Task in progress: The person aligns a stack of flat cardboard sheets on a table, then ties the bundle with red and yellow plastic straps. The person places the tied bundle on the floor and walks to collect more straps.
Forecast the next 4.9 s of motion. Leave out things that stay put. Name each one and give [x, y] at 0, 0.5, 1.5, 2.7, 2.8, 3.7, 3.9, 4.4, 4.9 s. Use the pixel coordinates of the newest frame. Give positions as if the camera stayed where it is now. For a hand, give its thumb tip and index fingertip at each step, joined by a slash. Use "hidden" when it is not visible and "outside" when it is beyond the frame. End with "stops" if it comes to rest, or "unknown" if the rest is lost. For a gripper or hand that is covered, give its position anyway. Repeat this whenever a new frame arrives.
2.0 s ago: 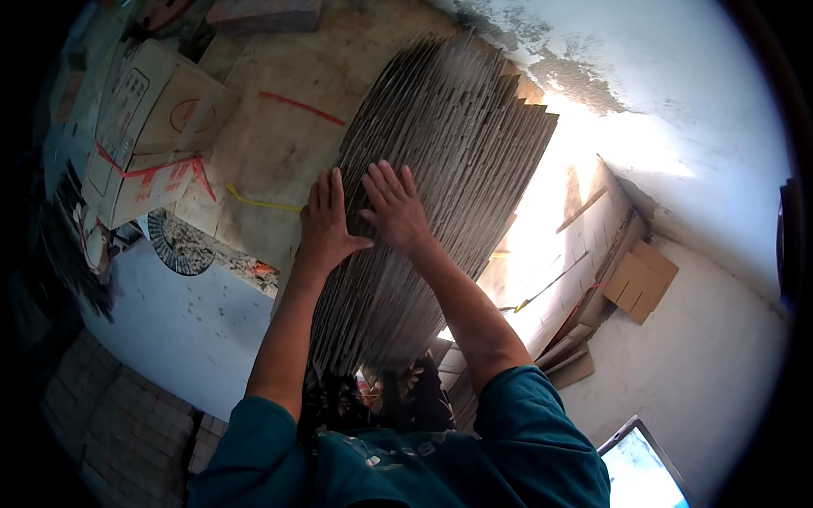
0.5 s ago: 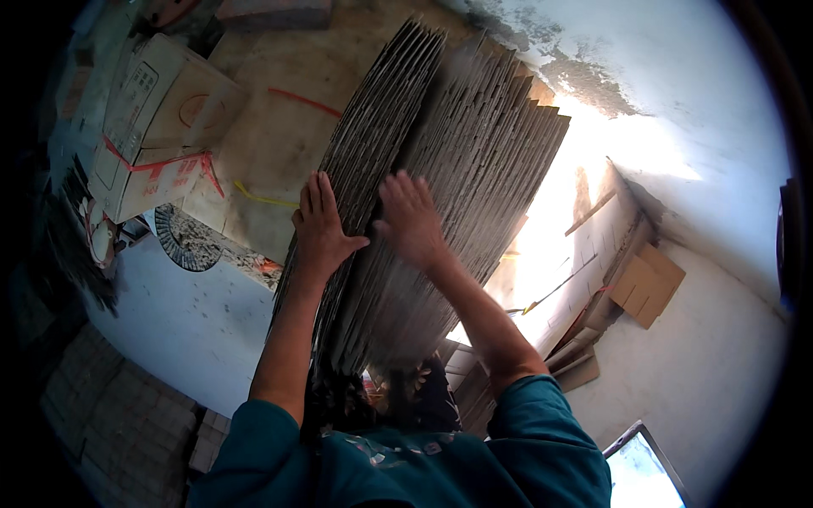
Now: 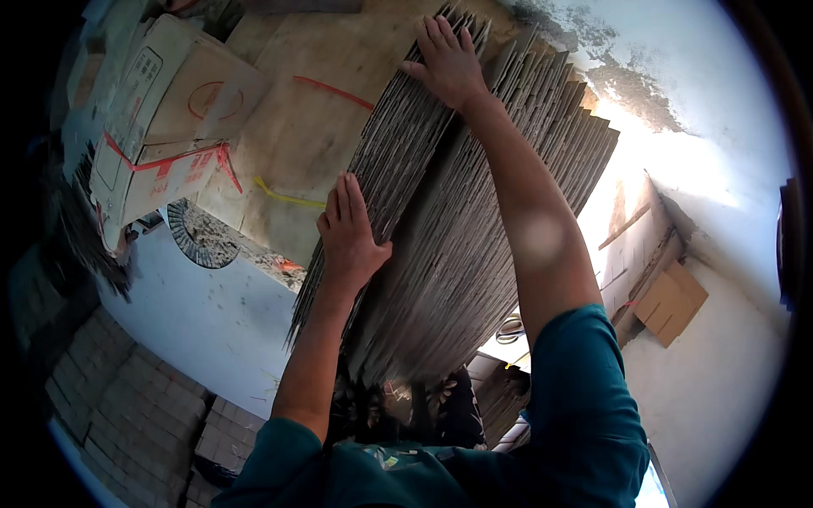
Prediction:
right hand: [401, 66]/[421, 22] [396, 133]/[411, 84] [442, 216]/[444, 179] [413, 221]/[448, 187] [416, 217]/[455, 184] [438, 206]/[466, 180] [436, 200]/[447, 179] [440, 220]/[448, 197] [435, 200]/[464, 174]

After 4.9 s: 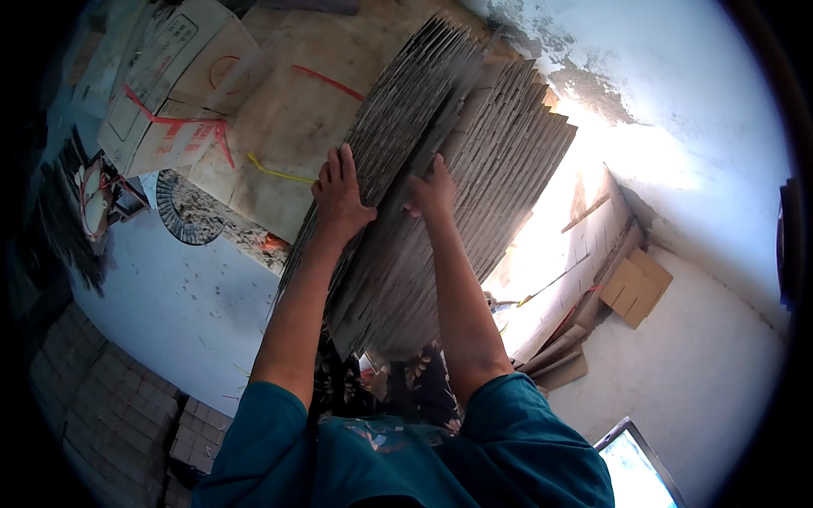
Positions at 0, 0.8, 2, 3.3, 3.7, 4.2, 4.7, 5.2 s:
right hand: [413, 175]/[439, 156] [417, 190]/[438, 174] [417, 194]/[448, 173] [404, 206]/[442, 175] [392, 212]/[432, 176] [395, 212]/[429, 174] [385, 204]/[413, 166] [394, 217]/[418, 192]

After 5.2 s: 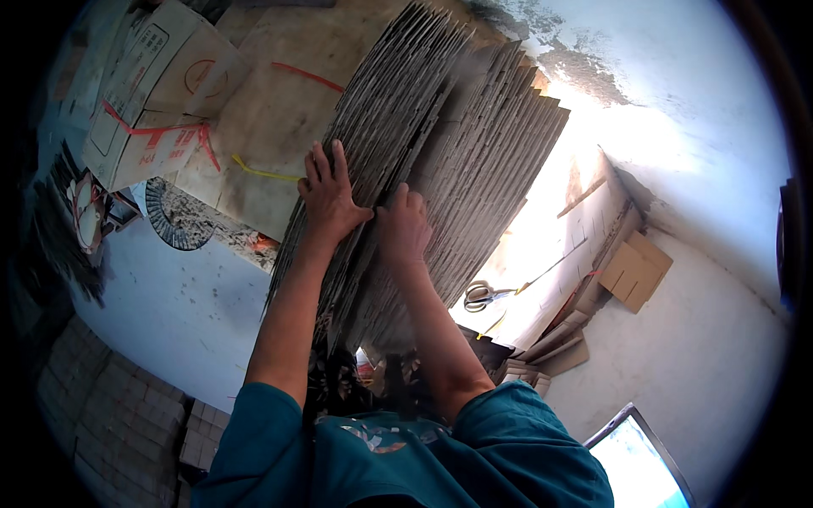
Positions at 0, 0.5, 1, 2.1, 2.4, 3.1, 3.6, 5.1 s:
right hand: [384, 210]/[407, 184] [393, 210]/[430, 179] [394, 188]/[421, 154] [408, 199]/[431, 171] [406, 190]/[435, 162] [396, 192]/[417, 159] [394, 191]/[417, 161] [413, 192]/[443, 163]

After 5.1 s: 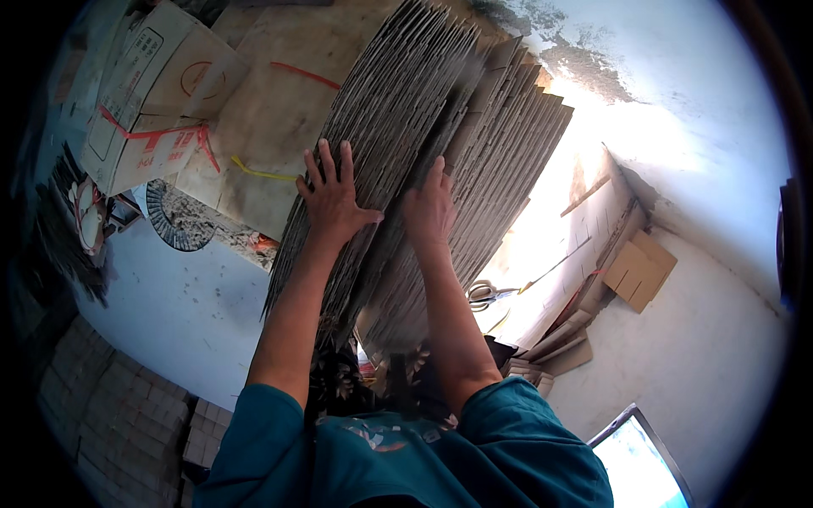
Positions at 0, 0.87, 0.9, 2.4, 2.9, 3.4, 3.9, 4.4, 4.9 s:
right hand: [415, 192]/[445, 162] [403, 202]/[427, 201] [404, 199]/[427, 199] [437, 192]/[447, 179] [405, 190]/[428, 163] [401, 185]/[420, 164] [408, 184]/[433, 163] [425, 195]/[463, 174] [429, 194]/[472, 169]

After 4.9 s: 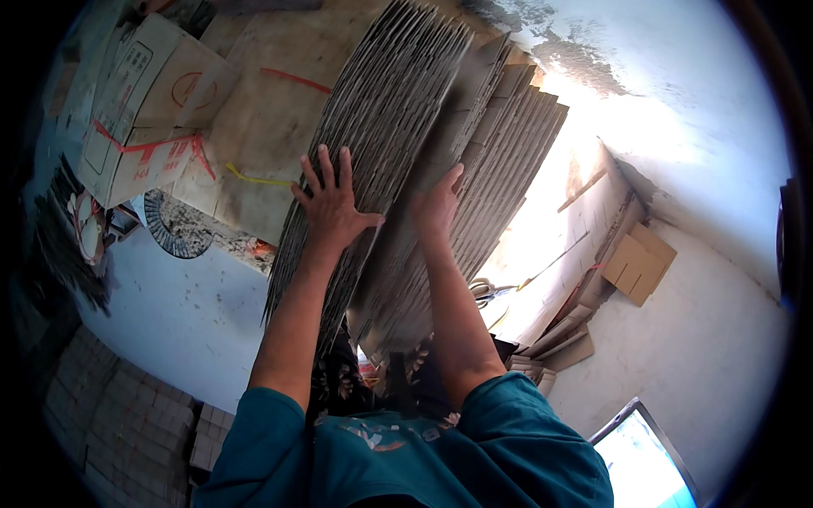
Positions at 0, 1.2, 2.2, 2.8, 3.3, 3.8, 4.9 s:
right hand: [423, 195]/[465, 168] [407, 209]/[430, 174] [414, 189]/[424, 180] [407, 209]/[434, 172] [391, 209]/[420, 183] [429, 227]/[464, 208] [439, 217]/[473, 190]

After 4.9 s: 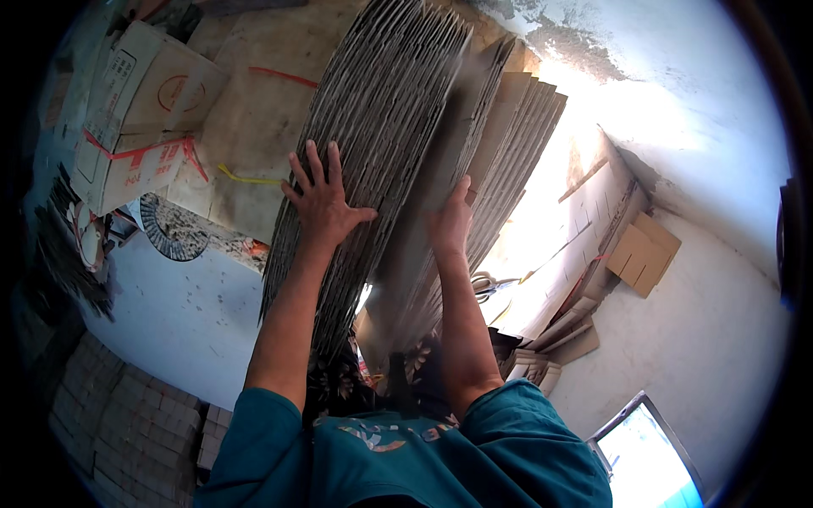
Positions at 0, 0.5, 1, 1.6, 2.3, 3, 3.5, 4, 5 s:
right hand: [435, 211]/[470, 181] [412, 218]/[449, 190] [407, 210]/[436, 185] [436, 211]/[455, 178] [410, 215]/[433, 176] [440, 229]/[490, 221] [416, 222]/[461, 202] [453, 206]/[476, 191] [469, 211]/[487, 191]

